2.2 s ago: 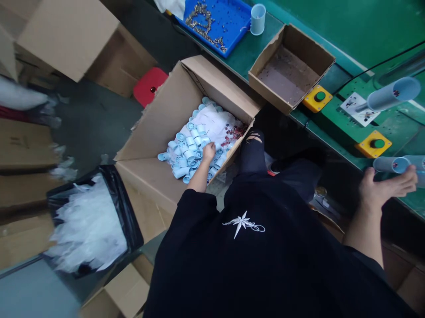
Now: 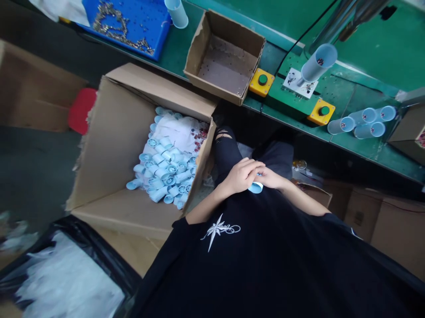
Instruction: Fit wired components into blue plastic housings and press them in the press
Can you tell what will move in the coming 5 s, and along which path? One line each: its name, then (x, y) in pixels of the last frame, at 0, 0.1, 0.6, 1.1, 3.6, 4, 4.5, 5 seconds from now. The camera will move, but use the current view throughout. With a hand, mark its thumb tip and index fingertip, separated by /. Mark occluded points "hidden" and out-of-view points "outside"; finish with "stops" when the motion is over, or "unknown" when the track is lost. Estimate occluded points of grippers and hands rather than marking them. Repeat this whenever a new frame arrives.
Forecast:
light blue plastic housing: (256, 185) (256, 186) (267, 177) (287, 171) (275, 177) (267, 172) (274, 178) (272, 179)
small wired component: hidden hidden hidden hidden hidden (194, 147) (243, 164) (252, 162)
left hand: (257, 169)/(265, 165) (259, 168)/(265, 159) (253, 166)/(254, 167) (244, 160)/(243, 162) (198, 147)/(193, 146) (198, 142)/(201, 144) (251, 163)/(251, 161) (257, 162)/(256, 159)
right hand: (249, 181)/(251, 182) (249, 180)/(251, 182) (260, 166)/(258, 173) (280, 160)/(277, 167) (271, 175)/(267, 172) (261, 182)/(257, 165) (277, 180)/(262, 176) (271, 182)/(253, 174)

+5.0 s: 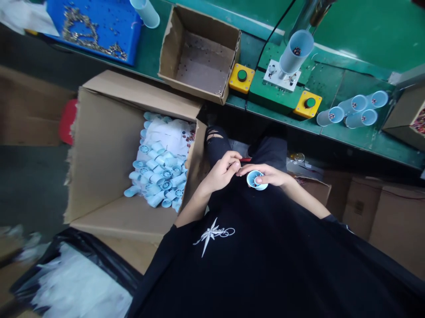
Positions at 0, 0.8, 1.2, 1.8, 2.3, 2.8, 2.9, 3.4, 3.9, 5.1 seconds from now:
light blue plastic housing: (257, 179) (275, 172) (274, 171) (264, 166) (260, 167) (259, 168) (259, 168) (255, 169) stops
small wired component: (236, 163) (241, 161) (236, 160) (243, 173) (246, 166) (245, 165) (245, 166) (241, 176) (241, 174) (249, 168)
left hand: (240, 163)/(241, 159) (240, 162)/(236, 168) (238, 161)/(241, 157) (246, 177)/(247, 169) (244, 172)/(250, 170) (243, 173)/(250, 172) (244, 174)/(251, 173) (252, 178)/(254, 169) (253, 175)/(256, 168) (254, 170)/(254, 166)
right hand: (255, 183)/(238, 176) (283, 163)/(264, 165) (282, 164)/(264, 164) (252, 177)/(255, 155) (248, 179)/(250, 158) (248, 180)/(249, 159) (247, 180)/(248, 160) (246, 178)/(245, 163) (246, 176)/(245, 161) (245, 172)/(246, 153)

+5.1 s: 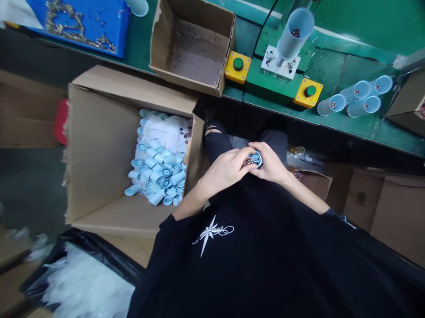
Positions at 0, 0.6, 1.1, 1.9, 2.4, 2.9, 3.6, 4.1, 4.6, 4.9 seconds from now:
light blue plastic housing: (254, 160) (252, 161) (249, 157) (244, 153) (241, 152) (243, 157) (235, 164) (252, 170) stops
small wired component: (250, 161) (249, 159) (253, 155) (259, 147) (256, 156) (260, 159) (249, 174) (239, 159) stops
left hand: (254, 163)/(255, 159) (254, 159)/(255, 156) (254, 152)/(246, 141) (243, 148)/(244, 139) (242, 148)/(240, 137) (245, 155)/(246, 139) (229, 157)/(250, 140) (253, 156)/(252, 160) unknown
right hand: (246, 166)/(246, 146) (244, 164)/(241, 147) (243, 162)/(240, 145) (264, 144)/(259, 147) (263, 161)/(260, 163) (267, 163)/(262, 159) (245, 181)/(244, 149) (239, 190)/(240, 158) stops

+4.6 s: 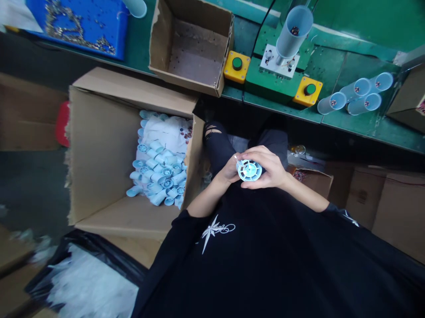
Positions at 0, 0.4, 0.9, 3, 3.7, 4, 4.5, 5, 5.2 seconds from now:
light blue plastic housing: (249, 170) (249, 169) (246, 171) (378, 111) (378, 104) stops
light blue plastic housing: hidden hidden hidden hidden (181, 160) (245, 162) (260, 145) (262, 150) (263, 148)
small wired component: (237, 159) (240, 157) (263, 169) hidden hidden hidden hidden hidden hidden
small wired component: hidden hidden hidden hidden (164, 157) (209, 160) (220, 161) (225, 161) (224, 158)
right hand: (240, 191)/(238, 158) (240, 191)/(240, 156) (248, 188)/(242, 160) (370, 111)/(383, 106) (280, 141)/(278, 134) (243, 171)/(235, 153) (261, 157)/(257, 128) (258, 165)/(253, 139) (251, 166)/(259, 133)

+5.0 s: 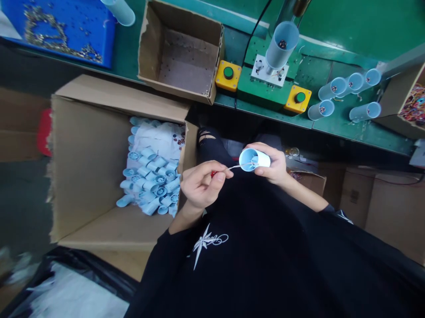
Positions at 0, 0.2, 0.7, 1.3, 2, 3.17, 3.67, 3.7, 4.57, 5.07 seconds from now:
light blue plastic housing: (254, 160) (255, 158) (251, 162) (251, 164) (250, 167) (233, 179) (287, 149) (290, 147) (347, 115) (347, 115)
small wired component: (218, 173) (217, 169) (225, 169) (236, 171) (250, 161) hidden hidden hidden hidden hidden
left hand: (221, 171)/(225, 166) (220, 167)/(223, 163) (231, 167)/(234, 165) (236, 172)/(242, 168) (250, 162)/(248, 158) (248, 173)/(251, 152) (176, 146)/(182, 145) (172, 146)/(178, 147) (174, 149)/(173, 152) (177, 156)/(175, 157)
right hand: (251, 175)/(246, 148) (244, 176)/(251, 143) (240, 169)/(247, 146) (238, 170)/(247, 152) (240, 168)/(243, 155) (241, 177)/(236, 166) unknown

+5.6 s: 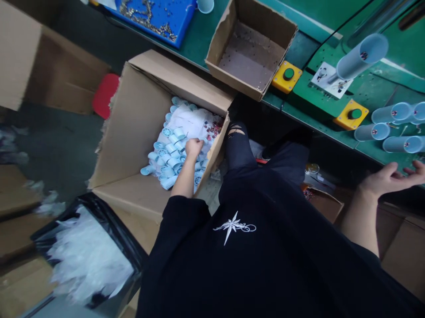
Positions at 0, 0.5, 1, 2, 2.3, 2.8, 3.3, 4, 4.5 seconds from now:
light blue plastic housing: hidden (274, 179) (274, 178) (290, 177) (289, 170) (285, 169) (284, 168) (287, 171) (285, 172)
small wired component: hidden (253, 168) (260, 166) (255, 163) (250, 164) (259, 172) (268, 168) (271, 174) (266, 182)
left hand: (202, 141)/(202, 144) (265, 171)/(269, 166) (261, 167)/(272, 165) (260, 163)/(262, 163) (256, 166)/(257, 163) (263, 169)/(264, 173) (264, 172)/(268, 172) (268, 177)/(270, 179) (276, 181)/(273, 186)
right hand: (386, 159)/(402, 159) (274, 170)/(260, 162) (273, 168)/(264, 169) (297, 164)/(279, 165) (290, 182)/(281, 153) (273, 177)/(277, 158) (272, 179)/(276, 158) (270, 176)/(280, 161) (272, 173)/(279, 161)

